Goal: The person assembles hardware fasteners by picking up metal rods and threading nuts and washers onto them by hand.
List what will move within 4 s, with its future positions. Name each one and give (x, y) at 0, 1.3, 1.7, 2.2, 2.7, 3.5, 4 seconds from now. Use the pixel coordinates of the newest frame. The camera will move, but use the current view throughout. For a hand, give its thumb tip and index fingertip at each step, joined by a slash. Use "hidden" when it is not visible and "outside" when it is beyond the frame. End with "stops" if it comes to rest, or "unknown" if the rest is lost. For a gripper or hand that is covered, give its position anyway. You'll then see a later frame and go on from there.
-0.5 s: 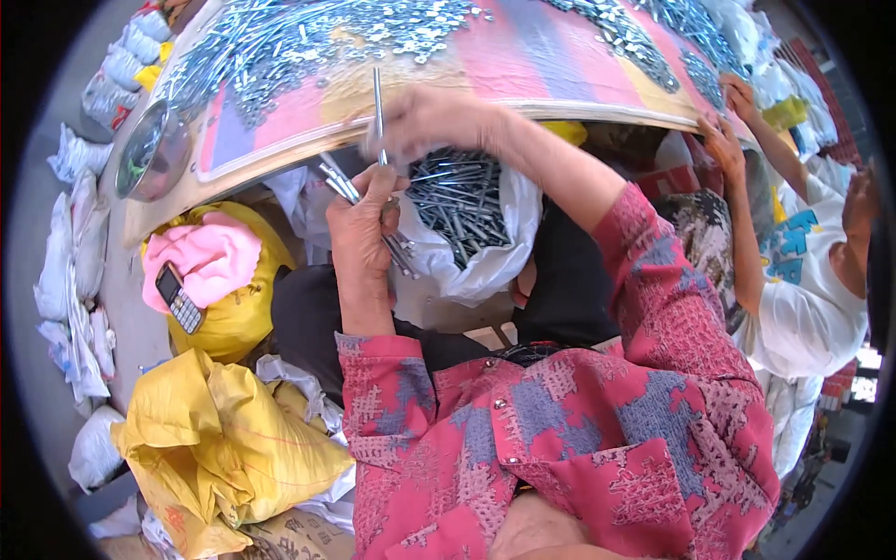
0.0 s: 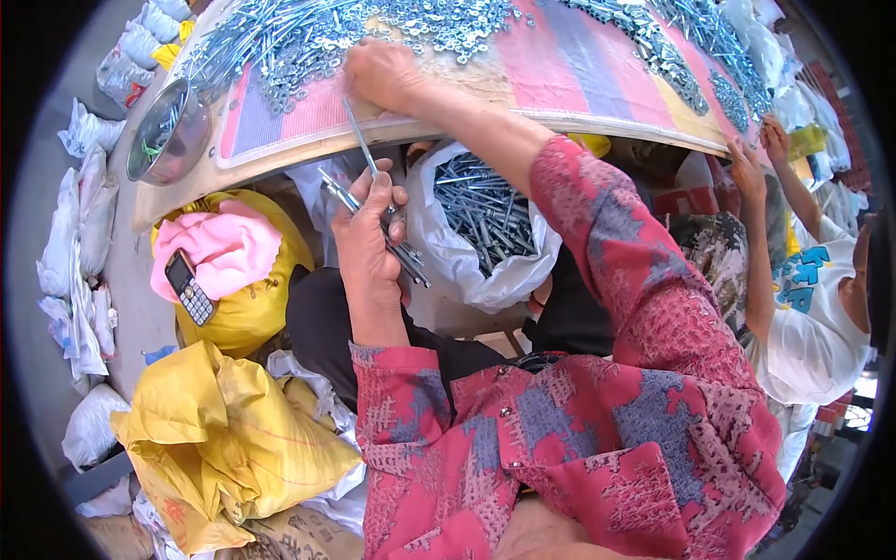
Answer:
bunch of metal rods: (372, 227) (384, 219) (415, 205) (469, 204) (472, 194) (449, 197) (383, 171)
long threaded metal bolt: (363, 144) (375, 133) (424, 116) (482, 116) (491, 111) (471, 134) (399, 105)
left hand: (387, 175)/(389, 167) (397, 166)/(401, 160) (443, 163)/(443, 154) (488, 159)/(494, 164) (502, 159)/(497, 160) (481, 166)/(475, 170) (419, 151)/(417, 147)
right hand: (351, 75)/(359, 68) (368, 55)/(372, 49) (416, 75)/(404, 87) (483, 63)/(486, 74) (520, 20)/(536, 22) (472, 99)/(491, 102) (397, 240)/(384, 207)

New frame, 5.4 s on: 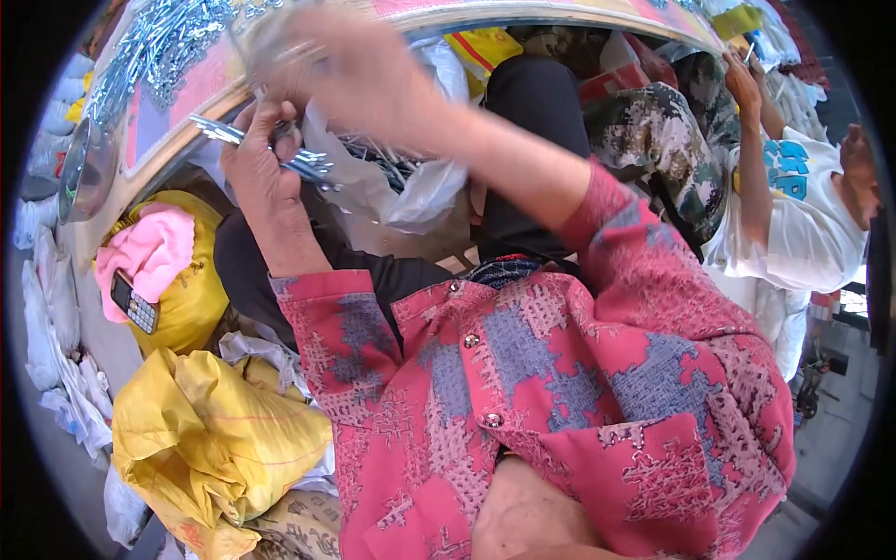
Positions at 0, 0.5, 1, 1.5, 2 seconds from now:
bunch of metal rods: (263, 151) (181, 168) (252, 130) (310, 126) (348, 130)
long threaded metal bolt: (246, 67) (195, 101) (273, 59) hidden hidden
left hand: (263, 105)/(267, 107) (250, 127)/(249, 121) (299, 114)/(301, 119) (348, 110)/(353, 99) (344, 90)/(372, 95)
right hand: (271, 119)/(271, 87) (232, 204)/(230, 175) (275, 98)/(285, 96) (348, 69)/(351, 65) (326, 8)/(329, 20)

